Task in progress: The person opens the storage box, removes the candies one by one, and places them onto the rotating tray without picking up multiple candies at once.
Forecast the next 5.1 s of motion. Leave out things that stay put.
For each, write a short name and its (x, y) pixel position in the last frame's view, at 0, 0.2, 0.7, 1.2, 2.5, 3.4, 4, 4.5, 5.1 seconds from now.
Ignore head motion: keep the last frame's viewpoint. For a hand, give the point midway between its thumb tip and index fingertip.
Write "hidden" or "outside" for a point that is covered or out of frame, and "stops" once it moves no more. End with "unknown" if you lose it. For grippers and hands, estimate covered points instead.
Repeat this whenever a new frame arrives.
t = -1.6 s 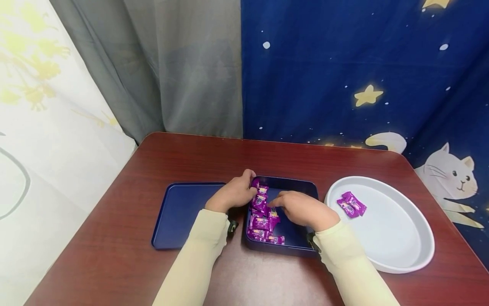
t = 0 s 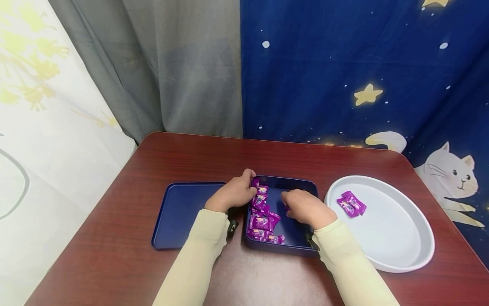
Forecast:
purple wrapped candy: (287, 206) (286, 206) (284, 202) (287, 202) (340, 187) (351, 195) stops
right hand: (282, 211) (282, 211) (279, 202) (284, 201) (336, 187) (351, 195) (352, 198) (353, 197) (346, 191)

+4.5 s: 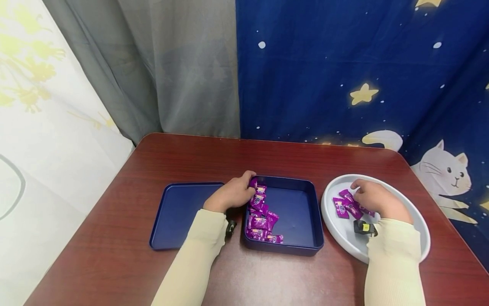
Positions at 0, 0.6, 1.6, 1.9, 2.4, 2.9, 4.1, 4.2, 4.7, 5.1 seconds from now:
right hand: (349, 196) (342, 190) (297, 186) (273, 195) (256, 201) (256, 204) (259, 207) (259, 207) (260, 209) (261, 200)

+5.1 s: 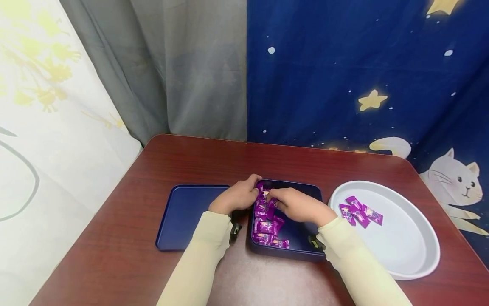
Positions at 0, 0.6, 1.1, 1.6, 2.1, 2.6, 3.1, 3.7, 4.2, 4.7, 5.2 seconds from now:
purple wrapped candy: (271, 207) (275, 208) (279, 213) (285, 212) (289, 206) (292, 200) (314, 191) (351, 193) (363, 198) stops
right hand: (267, 204) (272, 208) (277, 217) (281, 213) (285, 207) (287, 202) (309, 192) (346, 191) (360, 197) stops

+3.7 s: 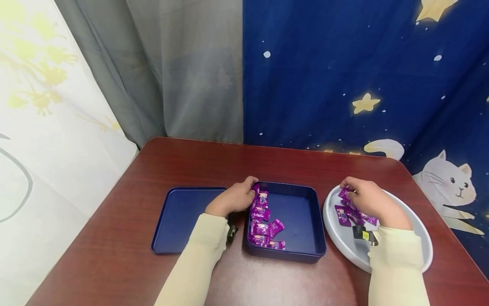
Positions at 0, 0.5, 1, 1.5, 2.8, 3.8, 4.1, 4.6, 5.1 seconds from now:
purple wrapped candy: (345, 194) (358, 199) (357, 201) (356, 199) hidden (360, 202) stops
purple wrapped candy: (263, 198) (263, 198) (263, 198) (263, 198) (263, 198) (263, 198) (262, 200) (273, 206) (274, 212)
right hand: (341, 192) (355, 198) (354, 201) (352, 199) (308, 190) (260, 200) (259, 205) (267, 208) (270, 209)

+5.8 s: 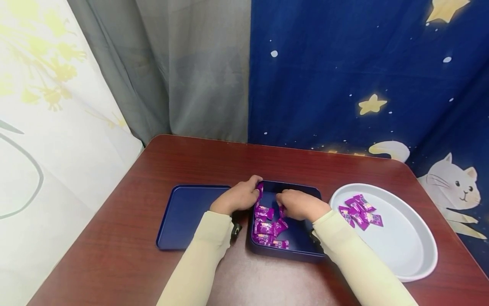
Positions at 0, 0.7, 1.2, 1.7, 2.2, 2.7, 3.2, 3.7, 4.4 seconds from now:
purple wrapped candy: (282, 211) (290, 201) (290, 198) (292, 196) (300, 193) (311, 193) (338, 191) (355, 197) (354, 201)
right hand: (278, 212) (284, 200) (285, 200) (287, 198) (296, 196) (308, 195) (333, 192) (352, 198) (352, 204)

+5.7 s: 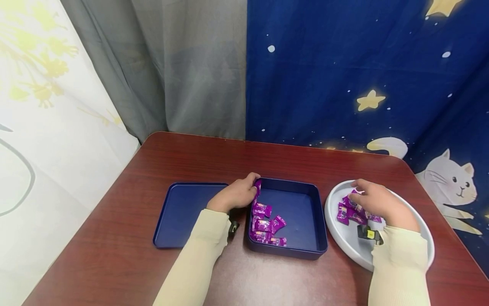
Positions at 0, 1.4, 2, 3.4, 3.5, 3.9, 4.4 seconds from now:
right hand: (345, 194) (295, 194) (266, 206) (264, 212) (266, 212) (272, 208) (266, 207)

